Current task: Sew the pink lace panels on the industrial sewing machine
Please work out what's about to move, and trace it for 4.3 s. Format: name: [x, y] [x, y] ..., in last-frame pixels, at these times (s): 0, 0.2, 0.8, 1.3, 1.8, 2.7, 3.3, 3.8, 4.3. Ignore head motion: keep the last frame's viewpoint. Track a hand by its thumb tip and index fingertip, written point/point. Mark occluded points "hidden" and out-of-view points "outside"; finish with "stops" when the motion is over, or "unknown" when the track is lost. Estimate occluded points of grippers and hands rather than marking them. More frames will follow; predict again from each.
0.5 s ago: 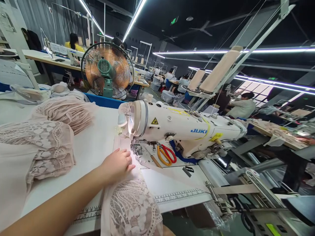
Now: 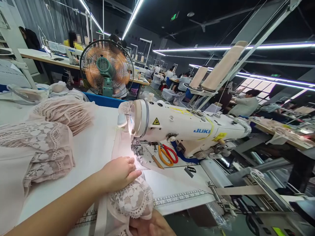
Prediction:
pink lace bra panel: [125, 199] [124, 196] [123, 191] [120, 184] [107, 183] [112, 190] [112, 183] [112, 179] [111, 174]
left hand: [140, 170]/[131, 180] [139, 170]/[131, 178] [137, 171]/[133, 164] [132, 167]/[128, 155] [115, 164]/[125, 165] [124, 172]/[128, 175] [124, 163]/[128, 166] [124, 157]/[129, 156] [118, 152]/[126, 151]
right hand: [154, 223]/[125, 198] [146, 220]/[121, 192] [131, 203]/[118, 177] [123, 197]/[112, 178] [130, 199]/[124, 195] [138, 169]/[140, 174] [138, 162]/[136, 164] [140, 163]/[136, 164] [141, 168]/[137, 171]

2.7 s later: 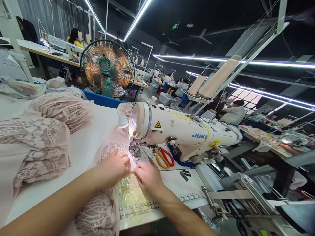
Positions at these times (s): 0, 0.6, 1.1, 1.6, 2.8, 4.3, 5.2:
pink lace bra panel: [108, 191] [108, 184] [108, 180] [108, 175] [114, 176] [119, 175] [120, 166]
left hand: [121, 173]/[124, 176] [122, 164]/[125, 167] [121, 158]/[126, 157] [116, 153]/[124, 152] [113, 162]/[119, 161] [124, 156]/[125, 156] [116, 177]/[117, 150]
right hand: [136, 170]/[137, 176] [135, 164]/[133, 166] [137, 165]/[134, 165] [139, 170]/[134, 173] unknown

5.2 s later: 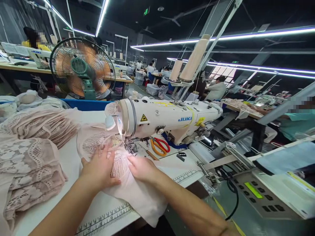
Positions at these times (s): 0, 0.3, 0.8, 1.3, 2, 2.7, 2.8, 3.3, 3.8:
pink lace bra panel: [119, 167] [118, 164] [116, 154] [115, 147] [110, 144] [105, 137] [105, 136] [104, 133] [102, 132]
left hand: [117, 179]/[113, 153] [113, 176]/[110, 150] [109, 160]/[108, 139] [107, 148]/[103, 135] [128, 179]/[130, 175] [120, 169]/[128, 171] [121, 169]/[128, 172] [128, 169]/[127, 166] [125, 166]/[124, 156]
right hand: [131, 165]/[128, 162] [134, 171]/[131, 169] [131, 168]/[128, 160] [132, 169]/[130, 166] [140, 180]/[136, 178] [136, 176]/[131, 167] [135, 174]/[131, 166] [131, 168]/[128, 159] [129, 169]/[127, 159]

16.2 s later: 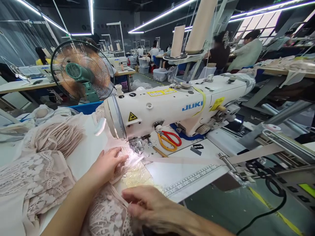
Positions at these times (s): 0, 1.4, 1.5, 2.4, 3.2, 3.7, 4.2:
pink lace bra panel: [109, 193] [123, 197] [122, 194] [119, 185] [112, 184] [116, 184] [123, 180]
left hand: [112, 162]/[127, 158] [130, 173]/[134, 175] [131, 171]/[134, 173] [125, 161]/[131, 157] [118, 156]/[126, 151] [123, 159]/[120, 161] [117, 165]/[128, 159]
right hand: [132, 201]/[126, 200] [143, 173]/[140, 175] [143, 173]/[140, 175] [142, 172]/[141, 171] [142, 191]/[142, 192] [135, 182]/[131, 164] [140, 178]/[132, 168]

